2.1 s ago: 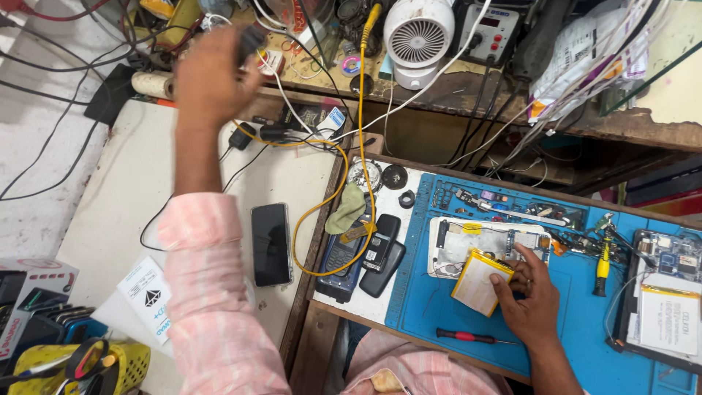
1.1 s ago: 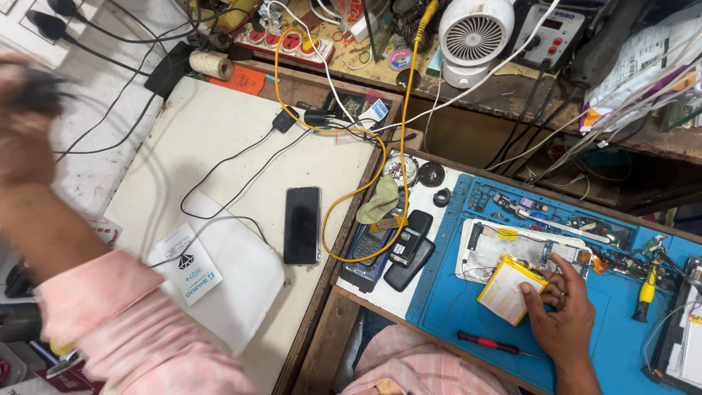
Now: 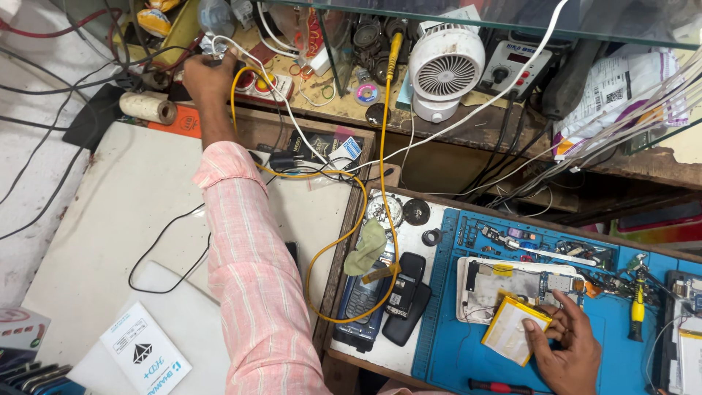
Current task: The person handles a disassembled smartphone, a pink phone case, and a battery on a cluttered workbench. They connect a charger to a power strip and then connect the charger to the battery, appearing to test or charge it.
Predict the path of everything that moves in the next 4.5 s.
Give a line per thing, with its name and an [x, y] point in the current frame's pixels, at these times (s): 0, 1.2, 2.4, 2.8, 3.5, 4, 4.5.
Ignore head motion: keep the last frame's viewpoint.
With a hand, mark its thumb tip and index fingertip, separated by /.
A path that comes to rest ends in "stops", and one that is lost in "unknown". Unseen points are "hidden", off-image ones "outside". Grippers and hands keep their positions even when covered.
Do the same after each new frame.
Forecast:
black charger plug: [213, 59] hidden hidden hidden [236, 53] [237, 65] [237, 65]
left hand: [235, 49]/[210, 60] [222, 37]/[200, 49] [240, 41]/[215, 47] [240, 47]/[216, 54] [257, 58]/[223, 53] [238, 59]/[233, 72] [246, 110]/[244, 106]

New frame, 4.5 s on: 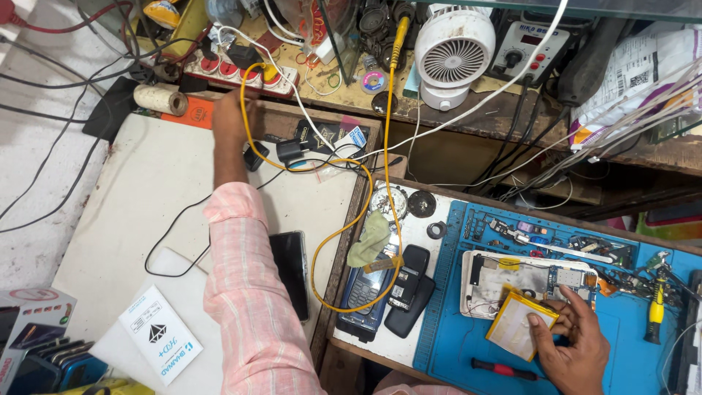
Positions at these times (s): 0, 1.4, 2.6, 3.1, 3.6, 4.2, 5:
flat silver battery with yellow edges: [520, 326] [507, 313] [501, 322] [483, 311] [453, 289] [456, 286] [465, 288]
thin black charger lead: hidden hidden [443, 241] [447, 244] [440, 249] [433, 256] [455, 258]
left hand: [256, 100]/[254, 97] [324, 222]/[306, 173] [420, 238]/[415, 218] [431, 250]/[428, 233] [429, 260]/[427, 242] [418, 261]/[415, 234] [458, 269]/[453, 258]
right hand: [533, 316]/[565, 287] [521, 295]/[553, 254] [514, 294]/[518, 257] [487, 262]/[476, 232] [468, 247]/[461, 243] [467, 247]/[462, 241] [468, 261]/[470, 256]

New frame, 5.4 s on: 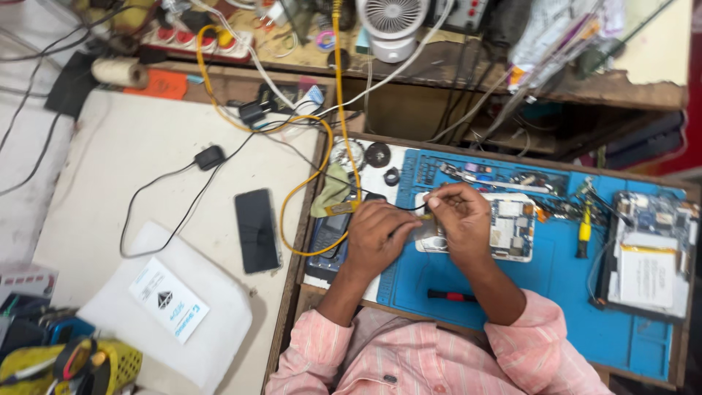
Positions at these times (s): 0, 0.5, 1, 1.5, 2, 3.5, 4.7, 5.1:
flat silver battery with yellow edges: [423, 227] [414, 231] [416, 245] [415, 242] [413, 245] [411, 246] [395, 252] [401, 252]
thin black charger lead: [412, 208] [414, 191] [424, 201] [426, 201] [421, 204] [422, 197] [408, 202] [414, 201]
left hand: [417, 222]/[413, 220] [404, 207]/[400, 203] [426, 212]/[424, 198] [425, 212]/[424, 198] [419, 205]/[416, 202] [424, 202]/[422, 199] [410, 205]/[404, 202] [417, 204]/[409, 206]
right hand: [433, 199]/[434, 195] [441, 185]/[442, 180] [437, 203]/[435, 196] [433, 205]/[430, 201] [427, 209]/[426, 203] [429, 199]/[427, 197] [414, 205]/[415, 199] [418, 203]/[415, 197]

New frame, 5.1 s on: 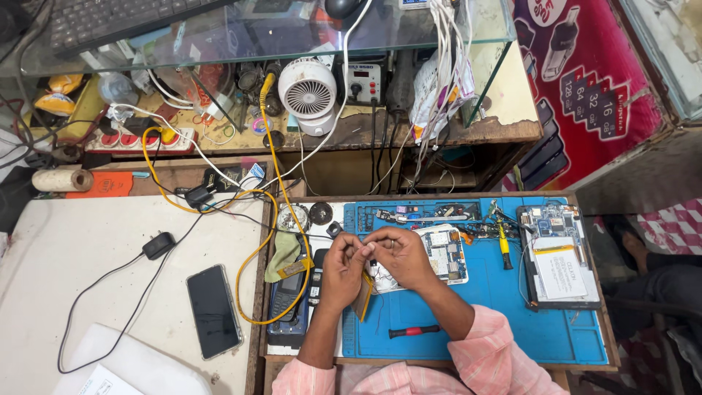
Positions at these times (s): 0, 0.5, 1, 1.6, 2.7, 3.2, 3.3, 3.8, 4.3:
flat silver battery with yellow edges: [363, 296] [370, 297] [367, 301] [362, 295] [367, 289] [363, 295] [363, 295] [362, 285] [364, 278]
left hand: [367, 247]/[362, 251] [360, 249]/[357, 256] [350, 249]/[351, 253] [352, 242]/[354, 243] [368, 247]/[367, 237] [370, 251]/[370, 242] [370, 251]/[369, 242] [346, 236]/[343, 227] [340, 233]/[334, 224]
right hand: [369, 247]/[365, 242] [364, 248]/[368, 244] [366, 242]/[370, 241] [377, 238]/[373, 233] [372, 252]/[372, 243] [378, 244]/[375, 235] [379, 244]/[376, 237] [389, 230]/[388, 228] [364, 261]/[370, 232]

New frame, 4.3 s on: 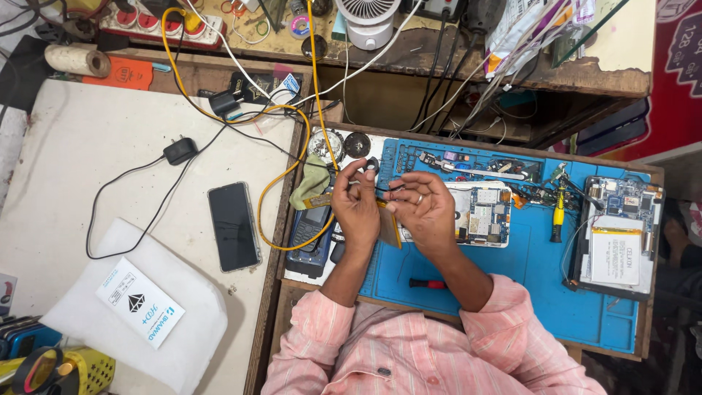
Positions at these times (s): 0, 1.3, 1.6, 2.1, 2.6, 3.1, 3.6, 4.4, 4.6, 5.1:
left hand: [370, 174]/[366, 163] [388, 200]/[386, 192] [388, 199]/[384, 192] [383, 198]/[381, 195] [385, 197]/[385, 189] [384, 199]/[383, 192] [385, 192]/[384, 186] stops
right hand: [391, 207]/[404, 178] [394, 205]/[404, 176] [396, 199]/[406, 173] [406, 191]/[414, 168] [411, 181]/[417, 166] [399, 188]/[404, 178] [400, 196]/[406, 190] [389, 190]/[395, 185] stops

